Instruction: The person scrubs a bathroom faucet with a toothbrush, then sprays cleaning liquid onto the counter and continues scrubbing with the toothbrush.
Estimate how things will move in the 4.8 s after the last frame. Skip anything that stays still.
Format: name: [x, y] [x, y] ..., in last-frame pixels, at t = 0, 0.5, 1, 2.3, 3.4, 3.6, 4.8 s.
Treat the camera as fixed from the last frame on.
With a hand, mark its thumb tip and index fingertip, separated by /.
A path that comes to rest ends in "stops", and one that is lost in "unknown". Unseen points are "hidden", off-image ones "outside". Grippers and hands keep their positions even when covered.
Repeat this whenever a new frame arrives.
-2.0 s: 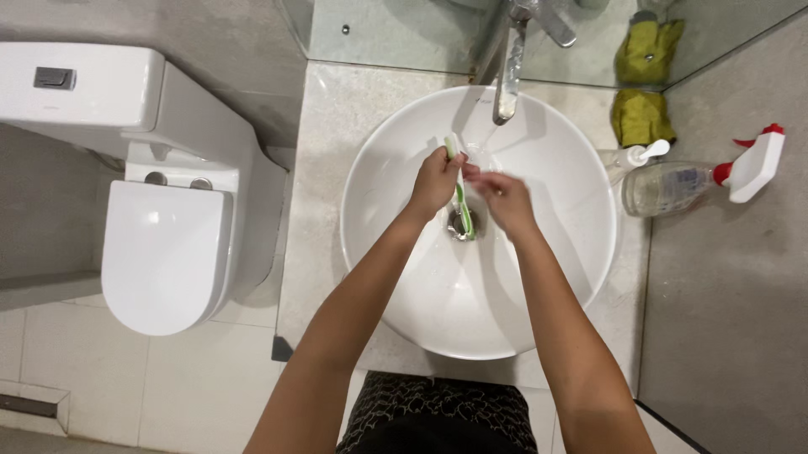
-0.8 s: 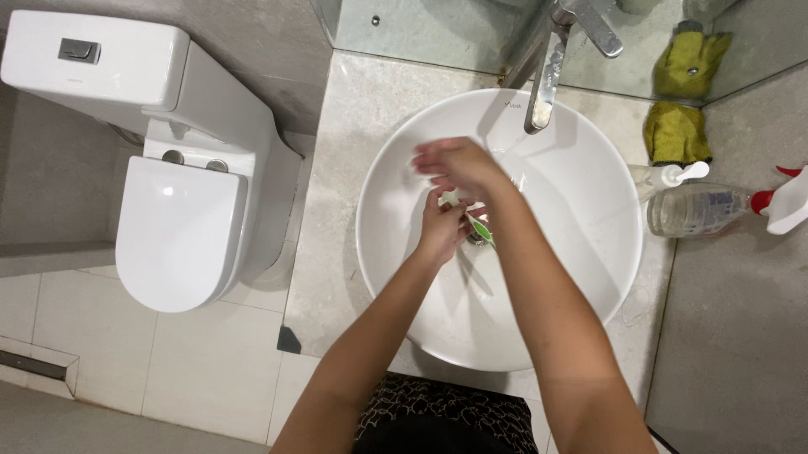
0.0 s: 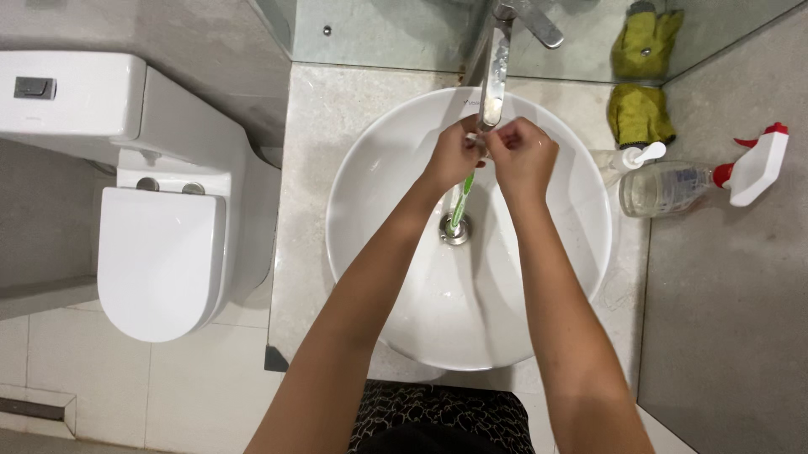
green and white toothbrush: [468, 180] [466, 184] [466, 224] [427, 174] [455, 179] [456, 181] [564, 208]
chrome faucet lever: [537, 23] [537, 23] [537, 23] [537, 23] [508, 10] [506, 21] [506, 21]
left hand: [484, 141]/[494, 124] [484, 141]/[482, 118] [508, 117]/[519, 122] [433, 173]/[435, 157] [461, 147]/[468, 149] [454, 150]/[465, 154] [557, 200]/[560, 213]
right hand: [490, 132]/[498, 138] [493, 150]/[465, 151] [486, 196]/[468, 188] [452, 128]/[453, 126] [488, 70]/[498, 22] [501, 105]/[532, 61] [650, 144]/[632, 147]

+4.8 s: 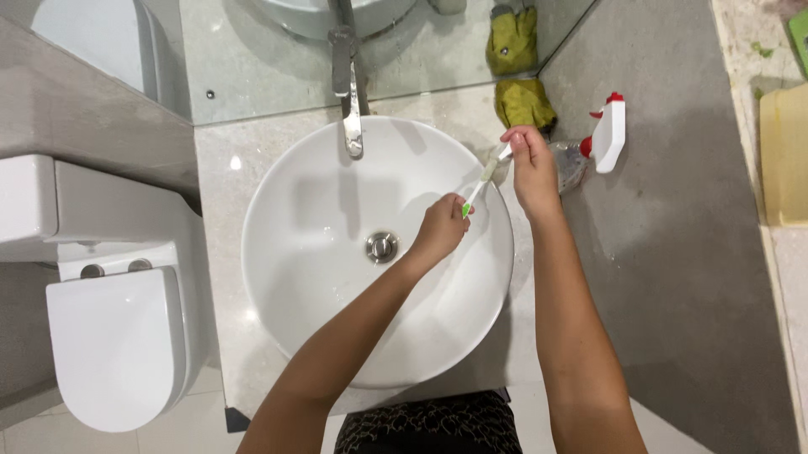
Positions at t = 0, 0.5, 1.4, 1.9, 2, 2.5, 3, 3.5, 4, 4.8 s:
green and white toothbrush: [468, 207] [467, 205] [461, 210] [405, 227] [401, 223] [406, 140] [418, 139] [408, 126] [420, 146] [391, 172]
left hand: [459, 202]/[468, 213] [460, 203]/[465, 209] [456, 200]/[471, 214] [395, 225]/[411, 229] [388, 219]/[396, 210] [275, 224]/[273, 203] [266, 229]/[270, 212] [257, 225]/[259, 213] [267, 226]/[270, 212] [277, 247]/[284, 229]
right hand: [516, 136]/[504, 141] [512, 136]/[504, 144] [512, 207]/[502, 207] [409, 226]/[401, 229] [410, 215]/[396, 222] [402, 150]/[399, 134] [415, 150]/[410, 140] [406, 132]/[400, 124] [412, 144]/[407, 134] [385, 172]/[386, 168]

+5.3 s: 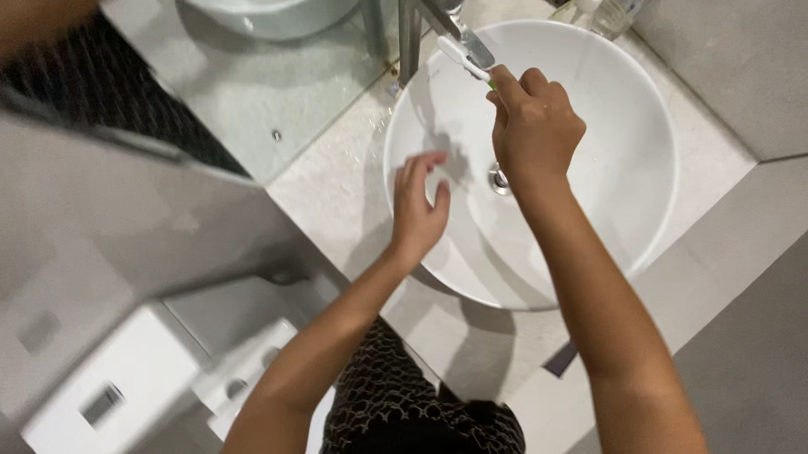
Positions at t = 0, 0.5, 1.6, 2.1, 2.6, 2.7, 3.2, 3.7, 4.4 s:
green and white toothbrush: [492, 83] [470, 87] [523, 82] [510, 82] [477, 73] [497, 86] [466, 37] [453, 41] [471, 36]
left hand: [444, 185]/[442, 156] outside outside outside outside outside outside outside outside
right hand: [500, 92]/[497, 78] [468, 97]/[479, 107] [514, 88]/[532, 98] [506, 98]/[522, 107] [478, 92]/[487, 97] [500, 100]/[502, 103] [464, 46]/[473, 63] [447, 54]/[458, 68] [473, 41]/[484, 49]

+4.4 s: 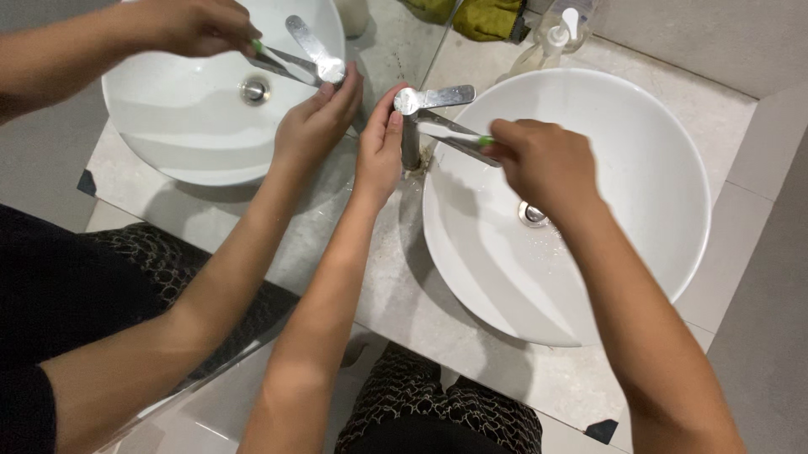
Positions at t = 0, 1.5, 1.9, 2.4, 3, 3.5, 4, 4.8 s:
green and white toothbrush: [485, 141] [488, 172] [464, 165] [528, 200] [540, 208] [542, 179] [535, 162] [554, 161]
left hand: [399, 112]/[404, 85] [393, 136]/[450, 132] [375, 138]/[432, 129] [419, 146]/[470, 146] [427, 150]/[469, 156] [426, 151]/[466, 157] [433, 153]/[476, 155] [440, 152]/[476, 155]
right hand: [488, 145]/[500, 147] [489, 178]/[499, 186] [465, 170]/[478, 179] [531, 202]/[541, 207] [540, 209]/[551, 218] [538, 186]/[561, 194] [537, 172]/[555, 173] [555, 172]/[569, 171]

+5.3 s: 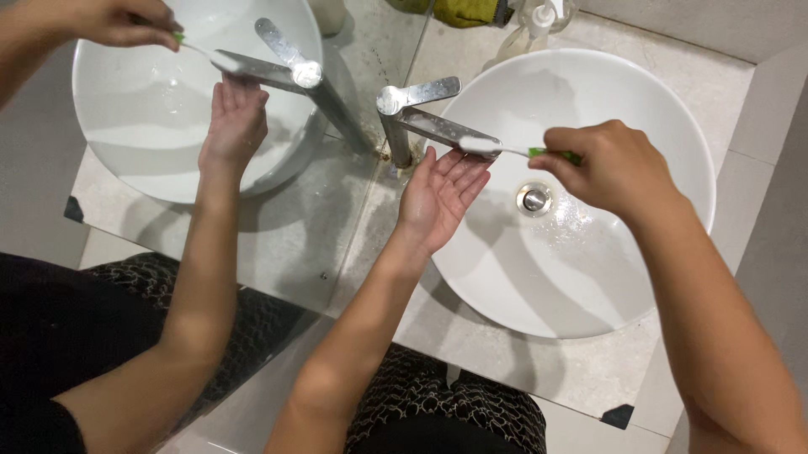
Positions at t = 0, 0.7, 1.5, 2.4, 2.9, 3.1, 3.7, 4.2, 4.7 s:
green and white toothbrush: [533, 153] [520, 156] [470, 113] [544, 159] [459, 108] [458, 116] [436, 135] [489, 122] [496, 123]
left hand: [430, 148]/[470, 147] [421, 143]/[462, 139] [394, 131]/[420, 115] [454, 155]/[478, 141] [404, 148]/[374, 115] [407, 140]/[371, 91] [410, 153]/[357, 94] [411, 152]/[364, 90] [415, 155]/[369, 93]
right hand: [537, 168]/[554, 163] [526, 166]/[543, 161] [461, 112]/[489, 129] [547, 168]/[569, 180] [475, 127]/[474, 120] [473, 135]/[473, 135] [451, 151]/[447, 151] [504, 144]/[500, 147] [508, 142]/[512, 147]

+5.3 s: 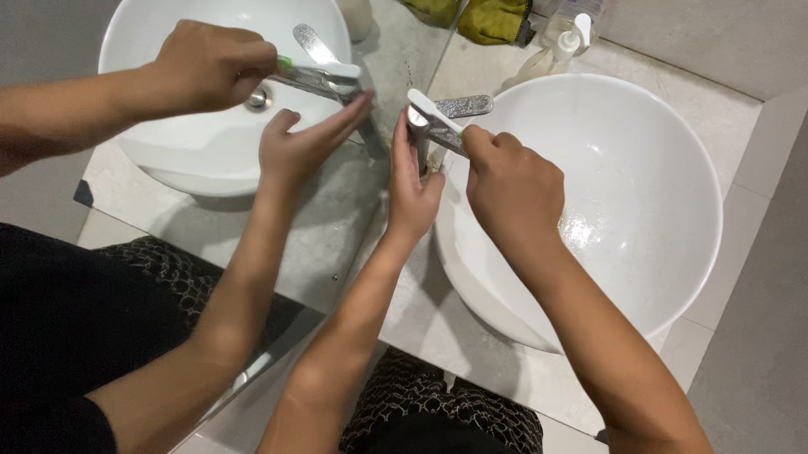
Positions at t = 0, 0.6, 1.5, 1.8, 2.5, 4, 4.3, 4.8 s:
green and white toothbrush: [463, 134] [445, 172] [431, 207] [428, 202] [486, 227] [578, 186] [629, 196] [642, 215]
left hand: [437, 173]/[401, 114] [421, 191]/[404, 136] [419, 176]/[406, 113] [428, 166]/[406, 123] [456, 224]/[456, 180] [472, 233]/[463, 186] [496, 270]/[473, 235] [572, 302]/[548, 279]
right hand: [480, 153]/[477, 154] [457, 184]/[462, 188] [426, 194]/[429, 197] [425, 189]/[429, 198] [495, 233]/[496, 242] [581, 199]/[578, 190] [638, 213]/[631, 202] [658, 213]/[643, 200]

